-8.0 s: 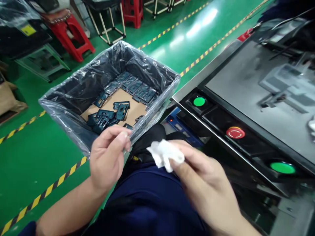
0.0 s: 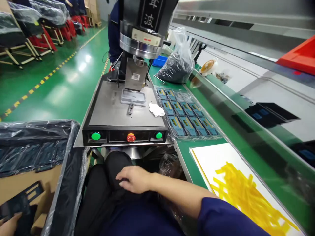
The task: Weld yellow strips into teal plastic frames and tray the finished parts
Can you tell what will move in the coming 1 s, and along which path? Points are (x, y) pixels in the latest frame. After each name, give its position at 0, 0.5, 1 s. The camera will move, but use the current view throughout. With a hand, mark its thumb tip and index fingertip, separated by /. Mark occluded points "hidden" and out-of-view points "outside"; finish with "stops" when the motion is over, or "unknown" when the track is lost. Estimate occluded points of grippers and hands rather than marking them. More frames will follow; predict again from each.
right hand: (122, 184)/(117, 179) (150, 161)/(146, 154) (125, 203)/(122, 192)

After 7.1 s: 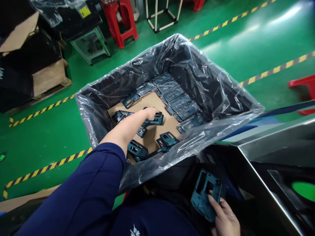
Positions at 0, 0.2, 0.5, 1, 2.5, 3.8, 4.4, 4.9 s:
stack of teal plastic frames: (206, 195) (207, 195) (207, 195) (207, 196) outside outside outside outside
teal plastic frame: (155, 119) (155, 117) (153, 119) (138, 132) hidden hidden hidden hidden
left hand: (152, 120)/(157, 115) (153, 119)/(159, 111) (151, 121)/(155, 114) (134, 135)/(143, 132) outside (185, 231)/(193, 227) (187, 223)/(193, 220) (185, 227)/(193, 225)
right hand: (209, 194)/(209, 191) (210, 194)/(210, 192) (209, 193)/(210, 191) (208, 196)/(210, 192) outside outside/(216, 221) outside/(215, 223) outside/(220, 218)

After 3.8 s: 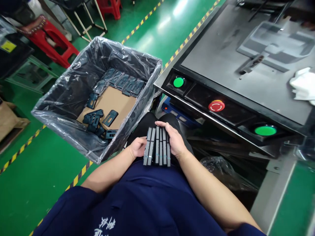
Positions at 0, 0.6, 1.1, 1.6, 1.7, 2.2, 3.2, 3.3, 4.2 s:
stack of teal plastic frames: (157, 146) (157, 146) (156, 145) (157, 141) (154, 132) (156, 135) (168, 137) (170, 139) (175, 138)
left hand: (150, 144)/(158, 143) (151, 141)/(159, 141) (149, 142)/(156, 141) (151, 139)/(154, 136) (152, 138)/(155, 131) (152, 141)/(150, 119) (167, 153)/(163, 123) (167, 155)/(164, 123) (169, 163)/(163, 124)
right hand: (164, 124)/(157, 124) (160, 125)/(157, 126) (175, 120)/(159, 122) (166, 129)/(167, 117) (154, 144)/(166, 118) (152, 149)/(165, 122) (176, 139)/(168, 135) (176, 137)/(168, 136) (180, 126)/(161, 124)

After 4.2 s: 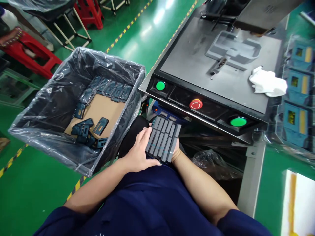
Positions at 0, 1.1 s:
left hand: (160, 164)/(150, 126) (159, 145)/(149, 122)
right hand: (166, 126)/(150, 126) (160, 129)/(158, 126)

